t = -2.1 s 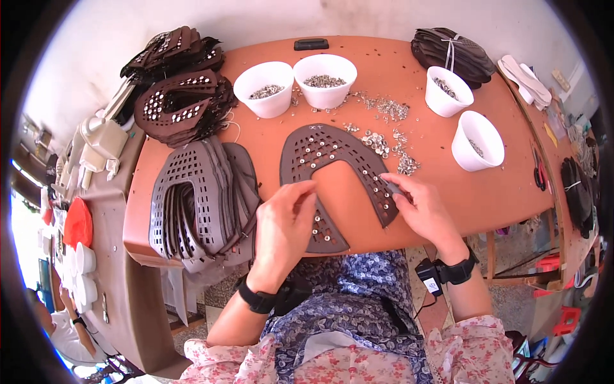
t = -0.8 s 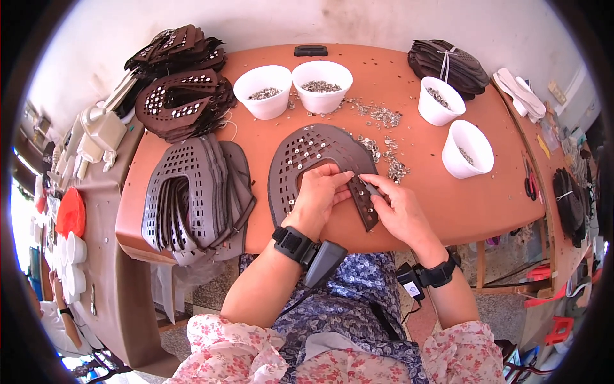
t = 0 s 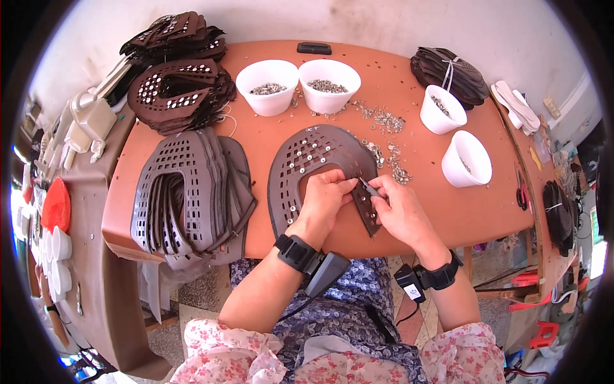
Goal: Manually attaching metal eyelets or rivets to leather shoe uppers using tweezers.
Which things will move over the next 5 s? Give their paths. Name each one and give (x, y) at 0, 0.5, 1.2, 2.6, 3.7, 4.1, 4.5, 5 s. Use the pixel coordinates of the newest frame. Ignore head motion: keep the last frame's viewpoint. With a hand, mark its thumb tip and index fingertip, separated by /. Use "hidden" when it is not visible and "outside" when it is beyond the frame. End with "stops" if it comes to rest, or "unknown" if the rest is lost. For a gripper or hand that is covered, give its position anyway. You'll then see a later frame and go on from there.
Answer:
metal tweezers: (372, 190) (382, 208) (419, 175) (403, 167) (370, 197) stops
left hand: (355, 178)/(357, 177) (355, 180)/(355, 183) (346, 177)/(349, 176) (344, 182)/(349, 176) (350, 188)/(348, 175) (351, 188)/(349, 177) (350, 190)/(352, 180) (355, 189)/(356, 182)
right hand: (376, 197)/(372, 182) (370, 192)/(366, 191) (421, 183)/(418, 175) (411, 173)/(401, 161) (376, 203)/(366, 189) (375, 201)/(367, 187) (374, 201)/(372, 195) (370, 202)/(371, 194)

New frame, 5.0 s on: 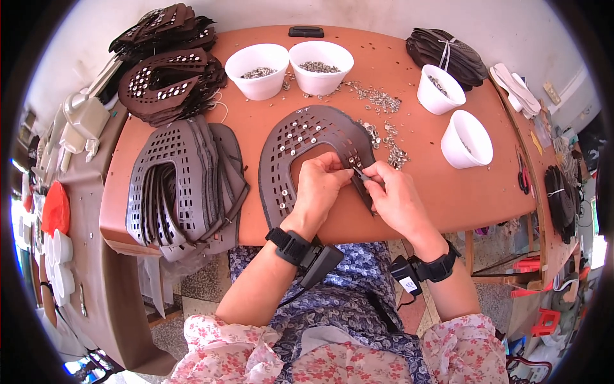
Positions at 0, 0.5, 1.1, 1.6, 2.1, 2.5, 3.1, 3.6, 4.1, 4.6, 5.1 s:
metal tweezers: (363, 176) (360, 174) (365, 176) (359, 172) (368, 176) (367, 174) (367, 173) (366, 172) (363, 174) (364, 176) (407, 167)
right hand: (367, 184)/(368, 175) (370, 187)/(369, 180) (370, 183)/(368, 175) (371, 190)/(366, 177) (372, 182)/(363, 167) (372, 180)/(363, 169) (373, 180)/(364, 167) (372, 180)/(367, 168) (372, 183)/(373, 172) (369, 183)/(373, 175) (407, 170)/(411, 167)

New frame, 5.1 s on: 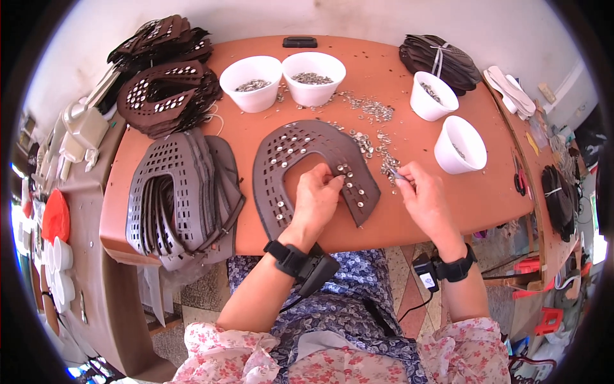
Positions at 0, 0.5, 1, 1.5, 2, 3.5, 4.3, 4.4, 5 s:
metal tweezers: (399, 176) (404, 152) (397, 149) (389, 144) (369, 182) (352, 184) (349, 182) (349, 182) (416, 179)
left hand: (341, 176)/(342, 178) (334, 175)/(340, 175) (334, 176)/(340, 175) (333, 172)/(339, 169) (333, 170)/(339, 167) (342, 183)/(341, 170) (340, 181)/(337, 170) (340, 181)/(337, 170) (335, 177)/(332, 161)
right hand: (400, 179)/(403, 176) (407, 155)/(408, 151) (401, 152)/(400, 149) (401, 153)/(391, 145) (377, 185)/(366, 174) (359, 191)/(361, 187) (362, 194)/(361, 190) (361, 194)/(360, 190) (421, 184)/(419, 179)

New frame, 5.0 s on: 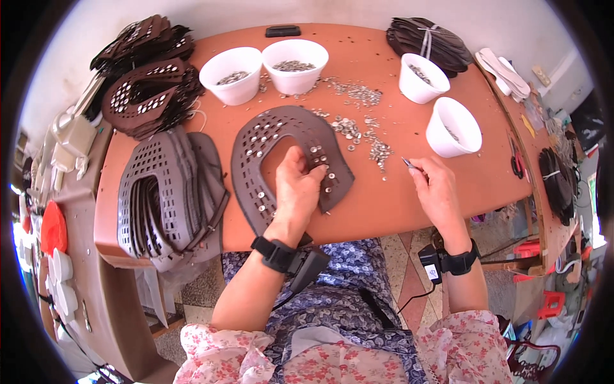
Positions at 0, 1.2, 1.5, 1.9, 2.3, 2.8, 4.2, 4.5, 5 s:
metal tweezers: (409, 164) (404, 156) (397, 148) (401, 155) (396, 154) (379, 169) (344, 181) (401, 169) (411, 163)
left hand: (324, 166)/(320, 149) (321, 168)/(321, 153) (322, 168)/(321, 153) (322, 168)/(321, 153) (322, 169)/(320, 152) (327, 177)/(322, 144) (328, 175)/(327, 160) (323, 173)/(320, 152) (324, 173)/(323, 155)
right hand: (414, 170)/(413, 164) (409, 160)/(408, 158) (403, 153)/(403, 150) (405, 157)/(403, 154) (402, 157)/(396, 148) (388, 175)/(378, 166) (352, 189)/(353, 182) (405, 170)/(404, 165) (415, 165)/(414, 160)

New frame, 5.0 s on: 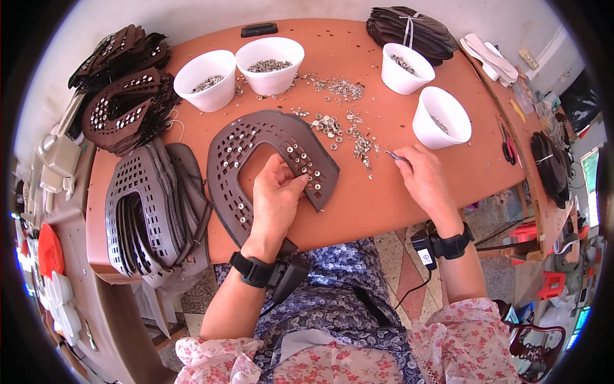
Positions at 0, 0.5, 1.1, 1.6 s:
metal tweezers: (396, 157) (401, 162) (398, 160) (383, 151)
right hand: (401, 160)/(399, 154) (406, 166)/(404, 160) (404, 163)/(401, 157) (390, 155)/(387, 151)

